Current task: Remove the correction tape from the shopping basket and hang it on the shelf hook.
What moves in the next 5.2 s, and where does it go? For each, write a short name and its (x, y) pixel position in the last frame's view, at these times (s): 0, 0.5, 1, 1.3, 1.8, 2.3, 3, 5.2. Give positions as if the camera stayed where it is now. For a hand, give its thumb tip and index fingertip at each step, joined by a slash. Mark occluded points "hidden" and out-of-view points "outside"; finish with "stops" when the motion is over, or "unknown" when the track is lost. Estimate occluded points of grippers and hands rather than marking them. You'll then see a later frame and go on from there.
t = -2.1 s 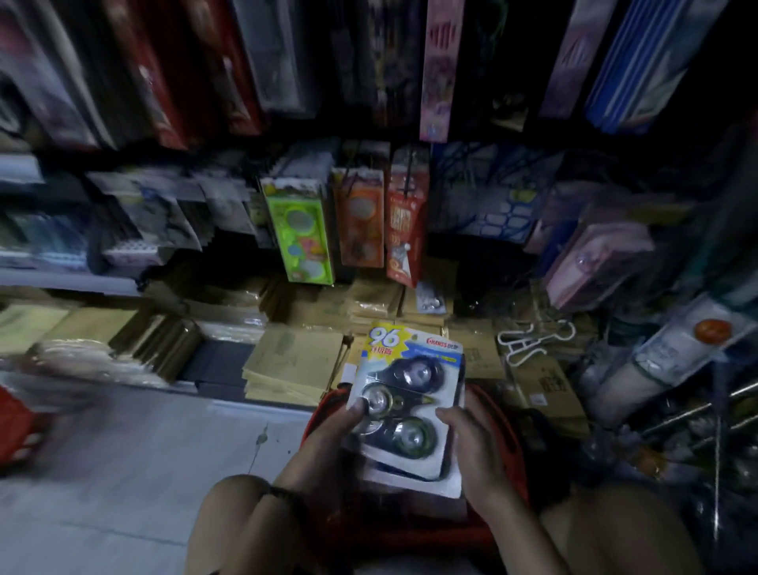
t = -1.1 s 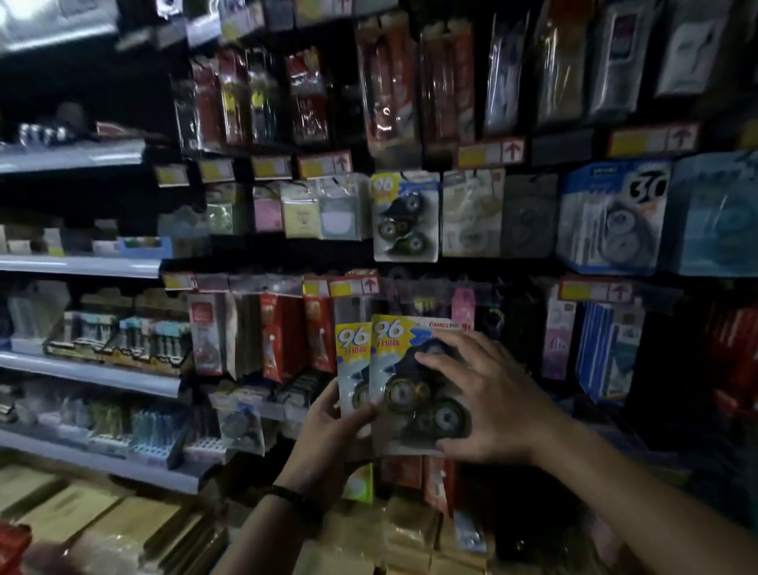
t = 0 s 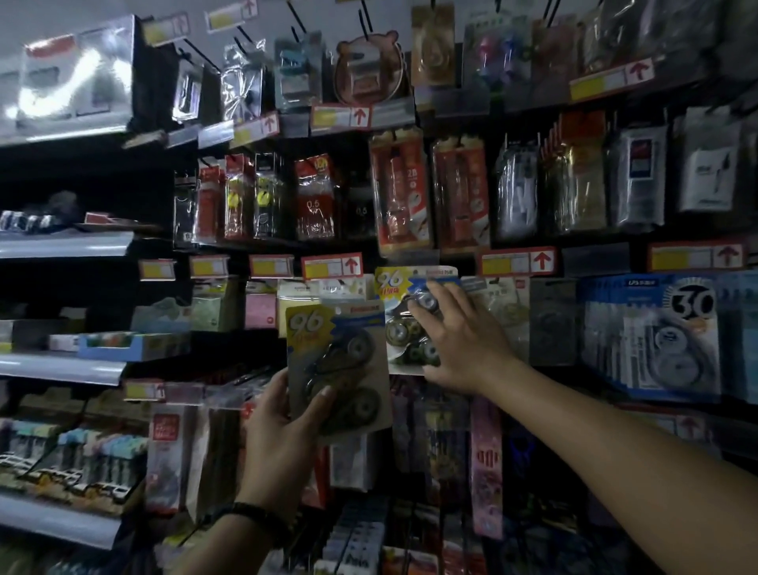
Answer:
correction tape pack with yellow 96 label: (339, 369) (350, 368) (381, 369) (411, 331) (412, 324) (413, 325) (405, 309) (405, 309)
left hand: (331, 391)/(323, 367) (342, 382)/(331, 363) (375, 375)/(358, 354) (391, 392)/(357, 352) (378, 402)/(358, 368) (389, 442)/(399, 435) outside outside
right hand: (424, 372)/(416, 301) (410, 357)/(411, 307) (397, 423)/(397, 326) (416, 381)/(422, 298) (411, 372)/(420, 291) (421, 366)/(427, 316) outside outside

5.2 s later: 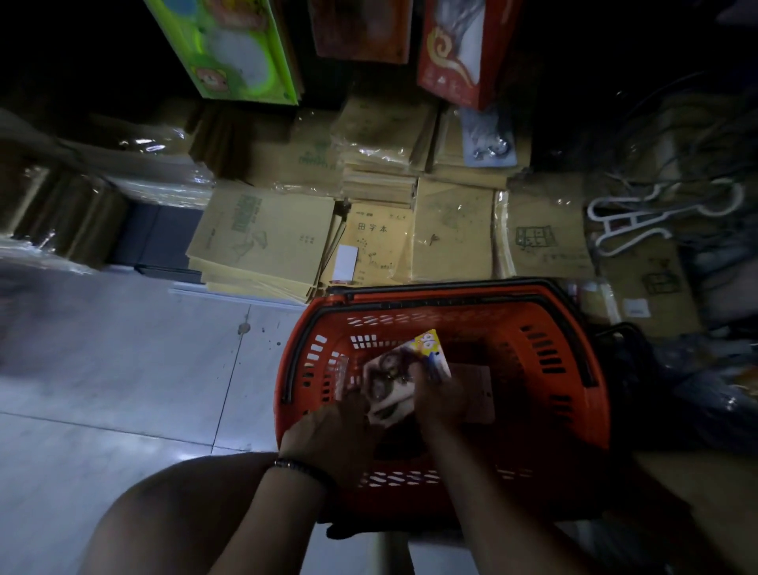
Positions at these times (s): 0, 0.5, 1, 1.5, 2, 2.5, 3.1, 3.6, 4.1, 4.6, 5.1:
correction tape pack with yellow 96 label: (405, 375) (453, 491) hidden hidden hidden hidden hidden hidden hidden hidden hidden
correction tape pack with yellow 96 label: (403, 396) (462, 503) (515, 565) hidden hidden hidden hidden hidden hidden hidden hidden
left hand: (379, 420)/(362, 411) (387, 385)/(395, 369) unknown
right hand: (414, 364)/(420, 375) (484, 469)/(473, 446) unknown

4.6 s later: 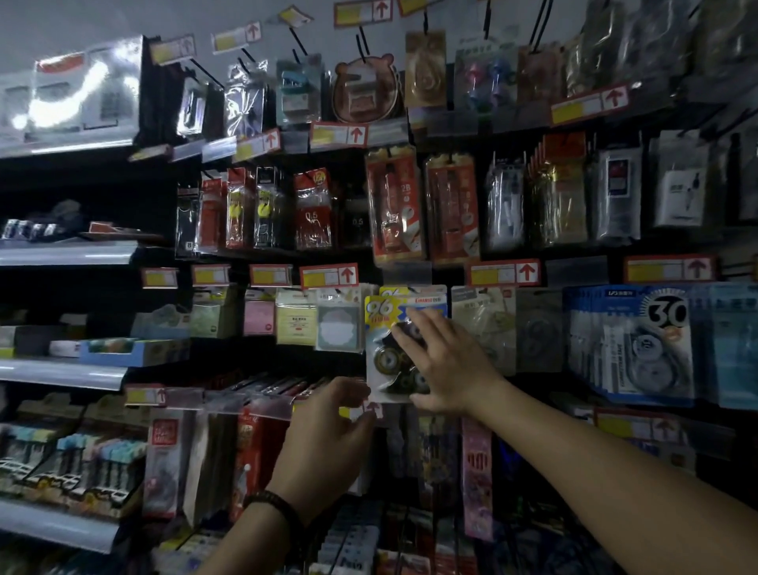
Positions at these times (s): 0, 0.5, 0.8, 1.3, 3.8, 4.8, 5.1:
correction tape pack with yellow 96 label: (406, 346) (407, 326) (403, 332) (411, 332) hidden hidden hidden
left hand: (372, 407)/(372, 393) (368, 432)/(365, 429) (370, 444)/(364, 433) (376, 461)/(372, 452) outside outside outside
right hand: (413, 405)/(405, 330) (406, 379)/(405, 309) (394, 374)/(402, 310) (411, 367)/(407, 344) outside outside outside

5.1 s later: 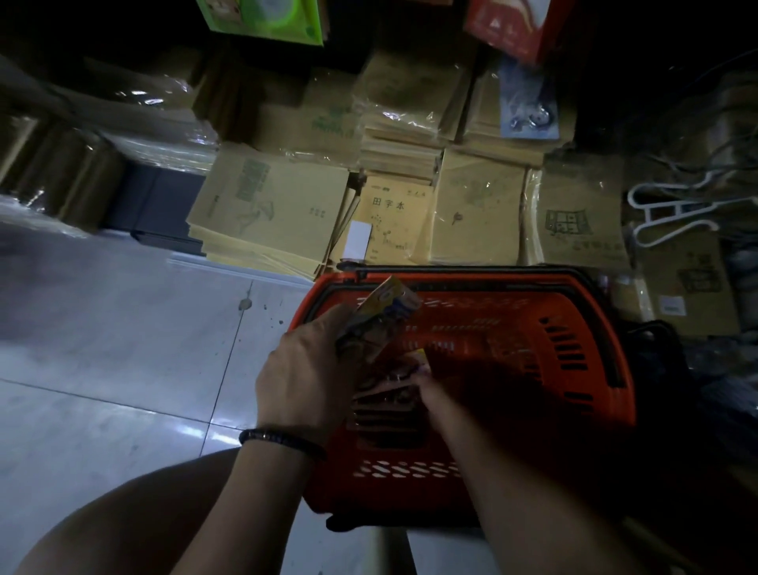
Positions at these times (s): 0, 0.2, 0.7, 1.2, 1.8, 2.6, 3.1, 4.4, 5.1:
correction tape pack with yellow 96 label: (377, 320) (370, 328) (370, 323) (350, 335) (443, 543) hidden hidden hidden hidden
correction tape pack with yellow 96 label: (391, 377) (400, 372) (398, 372) (424, 376) outside hidden hidden hidden hidden
left hand: (356, 337)/(360, 301) (361, 344)/(356, 305) (356, 341)/(354, 306) (341, 338)/(332, 317) outside/(475, 457) unknown
right hand: (404, 376)/(406, 390) (420, 375)/(410, 375) (417, 384)/(406, 383) (459, 363)/(452, 367) outside unknown

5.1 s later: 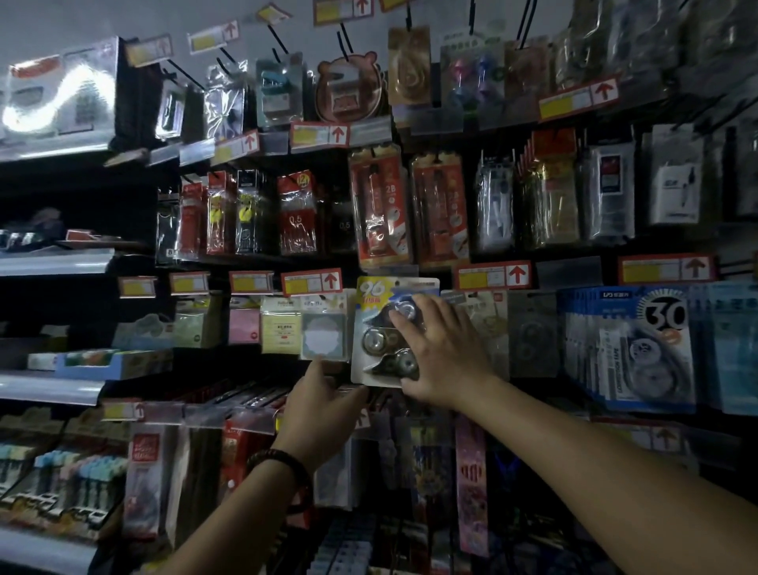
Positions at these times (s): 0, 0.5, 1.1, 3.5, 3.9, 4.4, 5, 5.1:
left hand: (363, 382)/(345, 367) (365, 401)/(345, 384) (373, 439)/(363, 420) unknown
right hand: (403, 387)/(400, 313) (391, 390)/(395, 318) (426, 380)/(411, 341) unknown

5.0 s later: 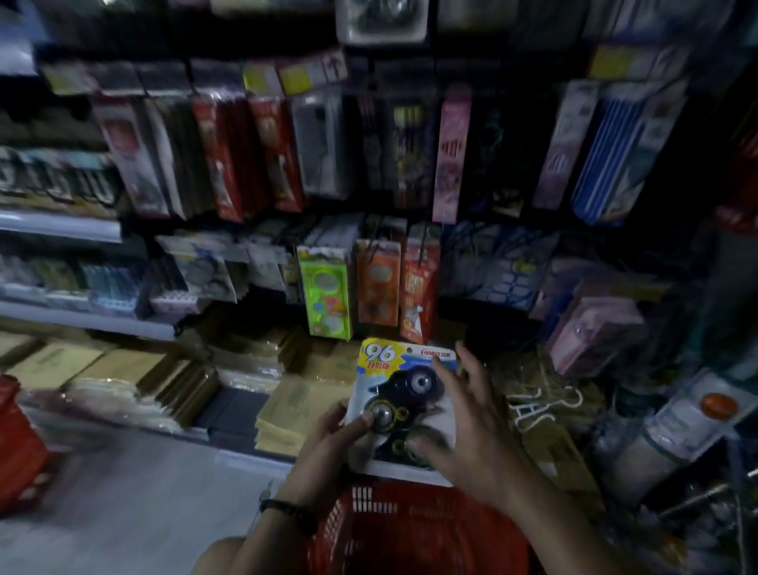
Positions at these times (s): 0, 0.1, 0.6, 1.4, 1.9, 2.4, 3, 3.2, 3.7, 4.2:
correction tape pack with yellow 96 label: (403, 410) (398, 379) (395, 188) outside outside outside outside outside hidden hidden
correction tape pack with yellow 96 label: hidden hidden (335, 203) outside (274, 11) (293, 34) outside outside outside outside
left hand: (376, 420)/(380, 406) (377, 392)/(375, 379) (337, 207)/(336, 209) (228, 18)/(217, 0) (252, 30)/(247, 10) (268, 44)/(268, 30) (295, 5)/outside (325, 2)/outside (345, 38)/(334, 2) (344, 83)/(341, 59)
right hand: (413, 436)/(427, 360) (408, 431)/(423, 333) (410, 266)/(409, 157) (373, 26)/outside (371, 8)/outside (397, 21)/outside (340, 64)/outside (359, 58)/outside (378, 26)/outside (370, 17)/outside

